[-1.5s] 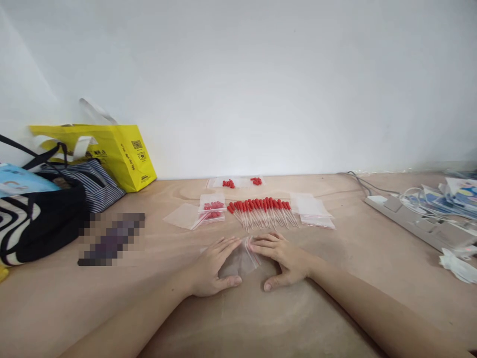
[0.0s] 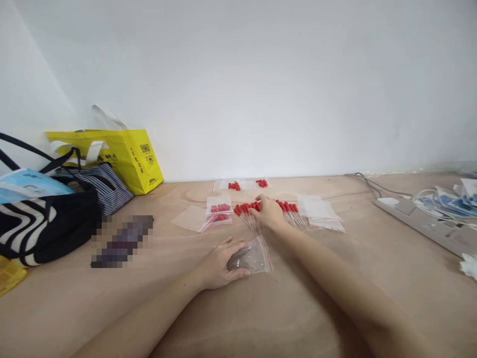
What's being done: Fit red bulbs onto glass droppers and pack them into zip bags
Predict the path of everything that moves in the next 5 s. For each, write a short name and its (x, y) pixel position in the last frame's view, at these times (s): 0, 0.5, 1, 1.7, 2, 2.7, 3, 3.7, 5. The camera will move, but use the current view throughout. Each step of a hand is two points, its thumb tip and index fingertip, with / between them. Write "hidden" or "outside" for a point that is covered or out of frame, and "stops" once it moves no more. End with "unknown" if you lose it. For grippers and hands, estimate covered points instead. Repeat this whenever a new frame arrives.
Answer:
glass dropper with red bulb: (256, 212) (258, 207) (280, 237) (246, 260) stops
glass dropper with red bulb: hidden hidden hidden hidden hidden (258, 213) (280, 218) (276, 242) (242, 256)
left hand: (250, 275)/(252, 245) (249, 275)/(252, 245) (249, 273)/(250, 245) (251, 276)/(250, 243) (244, 274)/(246, 247) (242, 281)/(244, 251) stops
right hand: (253, 208)/(256, 204) (253, 196)/(255, 200) (292, 218)/(293, 221) (263, 248)/(259, 251) (260, 220)/(263, 222) (252, 213)/(255, 217) (274, 215)/(278, 205) (279, 234)/(279, 231) (269, 223)/(270, 225)

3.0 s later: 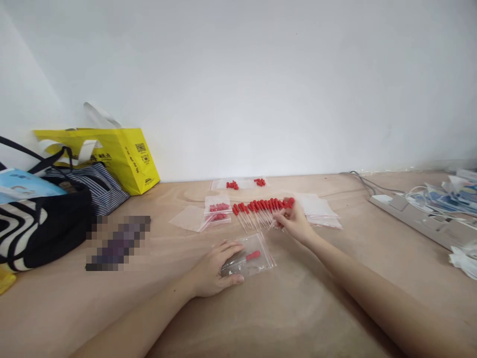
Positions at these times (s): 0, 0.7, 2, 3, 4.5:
glass dropper with red bulb: (279, 216) (276, 240) (242, 255) stops
glass dropper with red bulb: hidden hidden (267, 216) (285, 232) (240, 255)
right hand: (273, 213)/(277, 203) (278, 232)/(278, 229) (268, 221)/(269, 224) (283, 222)/(286, 211) (268, 216)/(269, 217)

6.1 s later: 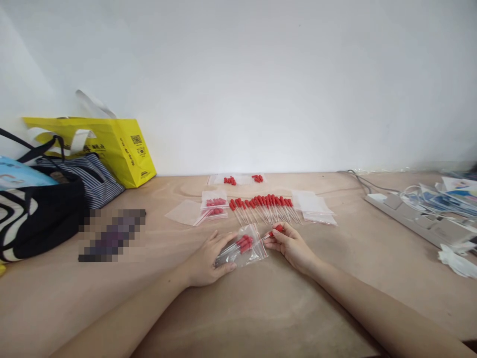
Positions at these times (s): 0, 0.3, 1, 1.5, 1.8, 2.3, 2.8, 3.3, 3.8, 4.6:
glass dropper with red bulb: (268, 235) (253, 245) (240, 247) hidden hidden hidden hidden hidden hidden hidden
glass dropper with red bulb: hidden hidden hidden (286, 209) (286, 208) (284, 216) (276, 233) (258, 250) (248, 249) (243, 249)
right hand: (272, 230)/(274, 230) (262, 243)/(256, 244) (254, 247)/(255, 252) (283, 200)/(284, 200) (282, 200)/(283, 202) (291, 201)/(293, 195) (280, 221)/(283, 219) (268, 249)/(260, 238) (260, 247)/(259, 244) (256, 245)/(256, 248)

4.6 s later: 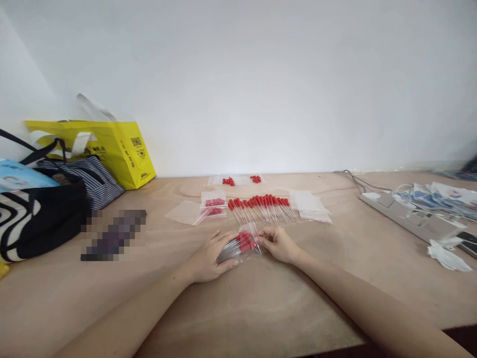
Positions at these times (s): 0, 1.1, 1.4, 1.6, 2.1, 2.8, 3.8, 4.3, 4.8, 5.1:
clear zip bag: (238, 245) (237, 244) (236, 244) (236, 244) (234, 244) (229, 241) (239, 229) stops
left hand: (238, 262)/(241, 235) (236, 261)/(241, 232) (236, 262)/(237, 231) (236, 262)/(237, 231) (237, 264)/(237, 231) (220, 247)/(230, 232) (226, 247)/(231, 244) (227, 243)/(225, 246) (230, 241)/(231, 242) (235, 239)/(237, 240)
right hand: (254, 243)/(255, 246) (257, 253)/(251, 242) (255, 251)/(249, 245) (253, 248)/(252, 249) (247, 251)/(249, 249) (258, 241)/(250, 231) (257, 241)/(258, 242) (258, 239)/(259, 241) (249, 240)/(251, 241) (248, 239)/(250, 241)

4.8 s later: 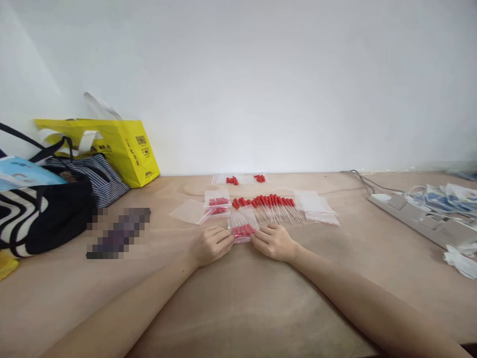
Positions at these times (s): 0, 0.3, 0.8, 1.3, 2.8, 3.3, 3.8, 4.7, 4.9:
clear zip bag: (242, 226) (243, 226) (242, 225) (245, 227) (202, 203) stops
clear zip bag: (187, 212) (187, 212) (187, 212) (187, 212) (181, 213) (206, 255) (228, 251) (237, 246) (240, 245)
left hand: (234, 241)/(234, 242) (239, 240)/(241, 241) (240, 240)/(241, 242) (234, 246)/(220, 246) (197, 207)/(190, 201) (216, 275)/(204, 250) (247, 274)/(248, 233) (247, 260)/(246, 227) (245, 263)/(244, 229)
right hand: (253, 240)/(255, 241) (252, 240)/(254, 242) (253, 239)/(253, 241) (259, 243)/(269, 241) (265, 245)/(262, 244) (265, 245)/(261, 244) (263, 253)/(256, 246) (268, 291)/(248, 266) (266, 281)/(251, 264)

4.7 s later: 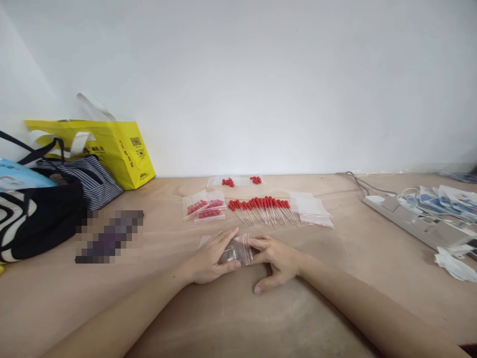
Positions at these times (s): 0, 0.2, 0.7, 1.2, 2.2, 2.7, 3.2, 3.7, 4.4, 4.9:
glass dropper with red bulb: hidden hidden (280, 209) (277, 206) (247, 244) (236, 252) (237, 251) (238, 251) (239, 248) (237, 246)
glass dropper with red bulb: hidden hidden hidden hidden hidden hidden (276, 210) (274, 206) (270, 232) (245, 247)
left hand: (241, 265)/(241, 231) (238, 267)/(238, 233) (241, 264)/(242, 237) (240, 265)/(242, 237) (247, 263)/(248, 236) (234, 259)/(239, 243) (233, 260)/(239, 243) (233, 272)/(236, 240) (236, 264)/(238, 239) (235, 263)/(237, 237)
right hand: (260, 296)/(242, 270) (258, 286)/(244, 268) (275, 199)/(276, 198) (276, 189)/(276, 193) (254, 245)/(255, 236) (251, 248)/(255, 237) (274, 206)/(272, 206) (272, 195)/(271, 197) (282, 217)/(283, 217) (256, 248)/(252, 246)

